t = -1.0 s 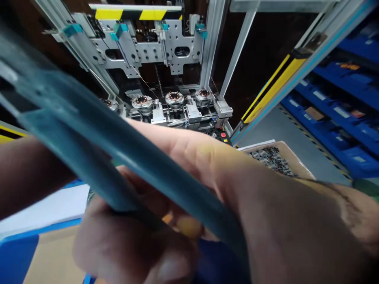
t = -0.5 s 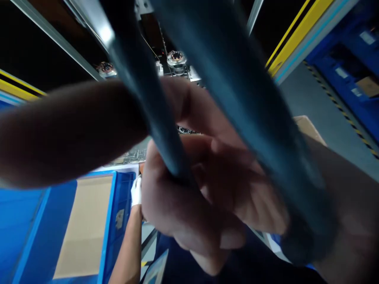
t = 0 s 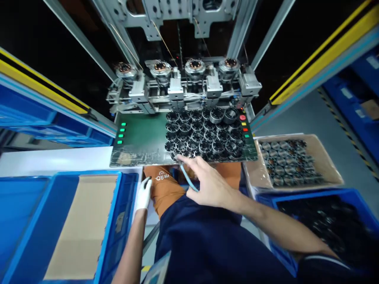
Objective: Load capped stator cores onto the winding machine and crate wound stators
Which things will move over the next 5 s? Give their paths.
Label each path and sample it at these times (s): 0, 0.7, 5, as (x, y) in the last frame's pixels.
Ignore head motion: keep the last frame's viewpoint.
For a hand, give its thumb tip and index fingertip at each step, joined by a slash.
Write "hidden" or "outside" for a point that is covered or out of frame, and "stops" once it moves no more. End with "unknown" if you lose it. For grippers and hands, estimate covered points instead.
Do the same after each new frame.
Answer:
blue-handled wire cutters: (187, 174) (185, 156) (185, 156)
copper-wound stator: (195, 65) (195, 65) (136, 149)
copper-wound stator: (230, 63) (230, 63) (142, 147)
left hand: (158, 181)/(154, 177) (117, 139)/(126, 131) (137, 156)/(135, 150)
right hand: (192, 186)/(178, 155) (166, 115)/(159, 101) (148, 155)/(147, 148)

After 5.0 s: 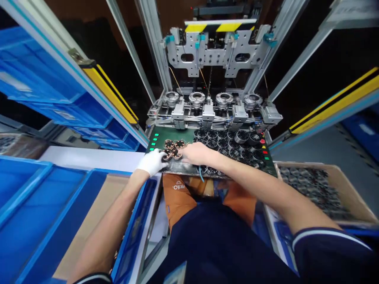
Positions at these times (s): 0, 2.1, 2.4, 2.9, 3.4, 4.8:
black-capped steel stator core: hidden (172, 88) (173, 97) (180, 105) (199, 130) (180, 108)
black-capped steel stator core: hidden (214, 93) (212, 103) (207, 105) (222, 127) (208, 113)
left hand: (167, 162)/(166, 156) (178, 95)/(173, 80) (180, 102)/(175, 91) (190, 113)/(182, 98) (203, 145)/(195, 116) (186, 121)/(181, 97)
right hand: (182, 161)/(181, 155) (209, 99)/(212, 87) (205, 108)/(209, 96) (202, 111)/(209, 99) (217, 138)/(222, 117) (208, 112)/(207, 103)

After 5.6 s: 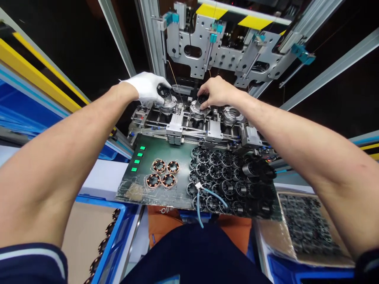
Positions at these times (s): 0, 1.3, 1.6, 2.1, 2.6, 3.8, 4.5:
black-capped steel stator core: (164, 93) (170, 103) (171, 102) (166, 97) stops
black-capped steel stator core: (203, 100) (197, 107) (198, 107) (204, 105) stops
black-capped steel stator core: hidden hidden hidden hidden (235, 186) (229, 105) (217, 120)
black-capped steel stator core: hidden hidden hidden hidden (273, 191) (275, 121) (265, 128)
left hand: (173, 103)/(166, 90) (168, 114)/(169, 90) (184, 120)/(172, 95) (223, 199)/(228, 187) (242, 194)/(241, 186) (237, 117)/(228, 89) (224, 132)/(219, 114)
right hand: (199, 112)/(199, 97) (190, 120)/(195, 102) (191, 116)/(193, 103) (247, 195)/(248, 191) (272, 203)/(272, 199) (268, 129)/(274, 111) (255, 135)/(263, 123)

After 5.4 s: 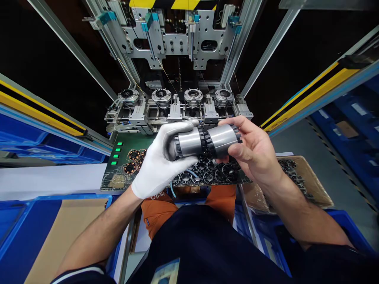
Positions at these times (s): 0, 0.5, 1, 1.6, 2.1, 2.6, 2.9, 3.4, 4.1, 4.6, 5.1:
copper-wound stator: (130, 169) (130, 169) (130, 169) (130, 169) (130, 169) (130, 169) (130, 169) (130, 169) (130, 169) (130, 169) (97, 196)
black-capped steel stator core: (188, 144) (193, 139) (196, 129) (194, 80) (194, 86) (196, 93) (197, 94) (192, 95) stops
black-capped steel stator core: (222, 140) (224, 138) (229, 133) (233, 81) (226, 88) (226, 86) (222, 94) stops
left hand: (204, 164)/(194, 129) (204, 157)/(196, 124) (206, 143)/(199, 130) (203, 95)/(198, 74) (199, 97)/(196, 84) (204, 105)/(198, 82) (208, 114)/(198, 88) (129, 108)/(124, 90) (161, 110)/(157, 88) (131, 178)/(120, 170) (122, 188)/(117, 189)
right hand: (228, 149)/(221, 125) (226, 153)/(225, 126) (228, 148)/(230, 126) (226, 92)/(230, 78) (226, 95)/(224, 85) (225, 97)/(222, 85) (223, 112)/(220, 89) (222, 113)/(219, 89) (187, 104)/(186, 88) (244, 124)/(249, 106) (240, 164)/(244, 156)

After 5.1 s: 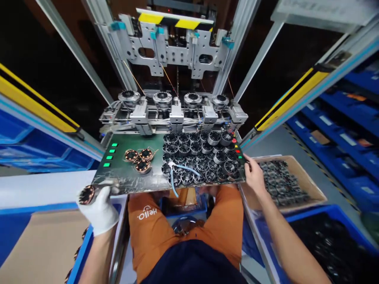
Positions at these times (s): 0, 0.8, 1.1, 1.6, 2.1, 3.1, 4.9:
copper-wound stator: (88, 196) (181, 266) outside (174, 253) (175, 232) (191, 240) (204, 252)
left hand: (117, 188)/(111, 188) outside/(196, 229) outside/(199, 272) (192, 249)/(182, 239) (183, 238)/(186, 225) (203, 243)/(192, 214) outside/(203, 254)
right hand: (239, 162)/(242, 156) (208, 262)/(192, 277) outside (211, 269)/(209, 276) (199, 258)/(208, 270) (191, 228)/(194, 231) (212, 242)/(223, 251)

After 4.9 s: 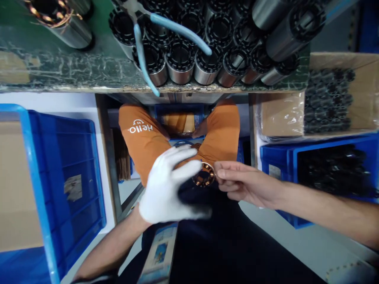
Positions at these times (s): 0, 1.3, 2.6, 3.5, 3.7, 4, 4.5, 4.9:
copper-wound stator: (203, 174) (193, 172) (156, 171) (153, 144) (154, 155) (170, 141) (177, 160) (173, 151)
left hand: (212, 207)/(200, 176) (203, 182)/(201, 168) (175, 218)/(163, 127) (188, 164)/(166, 136) (172, 164)/(168, 142) (167, 137)/(170, 129) (201, 180)/(190, 141) (180, 153)/(190, 145)
right hand: (218, 167)/(230, 175) (212, 172)/(228, 184) (174, 168)/(152, 170) (211, 149)/(212, 166) (181, 213)/(181, 216) (186, 201)/(197, 210) (199, 168)/(218, 182) (210, 171)/(223, 185)

